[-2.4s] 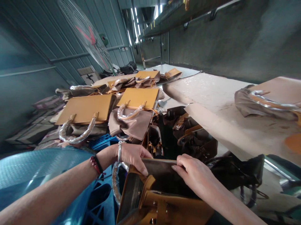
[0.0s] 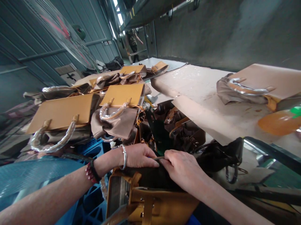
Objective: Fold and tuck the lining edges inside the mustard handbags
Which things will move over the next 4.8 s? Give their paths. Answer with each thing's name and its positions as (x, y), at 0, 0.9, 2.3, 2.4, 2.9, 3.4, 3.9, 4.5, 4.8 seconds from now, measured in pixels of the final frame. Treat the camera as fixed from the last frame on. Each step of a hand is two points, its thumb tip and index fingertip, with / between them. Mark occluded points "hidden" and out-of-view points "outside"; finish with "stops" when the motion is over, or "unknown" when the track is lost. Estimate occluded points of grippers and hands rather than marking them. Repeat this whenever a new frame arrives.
mustard handbag with brown lining: (151, 197) (140, 208) (142, 196) (142, 196) (143, 197) (149, 195) (147, 203) (142, 198) (140, 199)
left hand: (159, 166)/(156, 171) (142, 166)/(134, 173) (147, 163)/(139, 171) (147, 164)/(140, 171) (154, 172)/(157, 170) (159, 164)/(166, 167) (157, 163)/(162, 164) (151, 158)/(157, 159) (150, 161)/(155, 163)
right hand: (163, 158)/(167, 166) outside/(159, 199) (162, 153)/(166, 158) (162, 153)/(166, 157) (163, 155)/(167, 160) (169, 162)/(166, 155) (166, 159)/(166, 159) (157, 153)/(163, 159) (157, 153)/(164, 160)

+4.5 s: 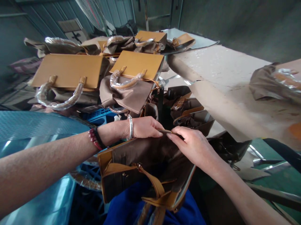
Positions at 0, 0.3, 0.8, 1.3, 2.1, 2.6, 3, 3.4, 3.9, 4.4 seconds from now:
mustard handbag with brown lining: (148, 170) (147, 171) (153, 167) (146, 165) (165, 174) (153, 172) (152, 174) (154, 182) (161, 184) (175, 182)
left hand: (163, 137)/(168, 139) (163, 139)/(166, 142) (173, 142)/(168, 144) (164, 134)/(167, 138) (162, 149)/(164, 151) (162, 141)/(162, 143) (161, 140)/(159, 142) (163, 145)/(159, 148) (175, 151)/(160, 153) (169, 145)/(160, 153)
right hand: (170, 134)/(175, 141) (169, 133)/(175, 142) (174, 133)/(177, 144) (178, 140)/(181, 123) (183, 151)/(179, 145) (168, 138)/(166, 136) (167, 137)/(169, 137) (171, 144)/(176, 148) (176, 145)/(176, 147) (188, 145)/(182, 144)

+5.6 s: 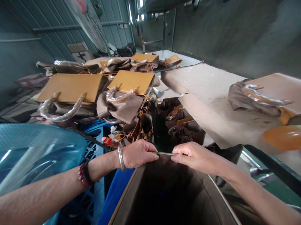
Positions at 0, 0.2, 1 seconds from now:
mustard handbag with brown lining: (169, 195) (168, 191) (155, 178)
left hand: (158, 157)/(158, 161) (158, 157)/(159, 162) (153, 154)/(156, 156)
right hand: (170, 158)/(182, 164) (171, 160)/(180, 162) (162, 142)/(167, 154)

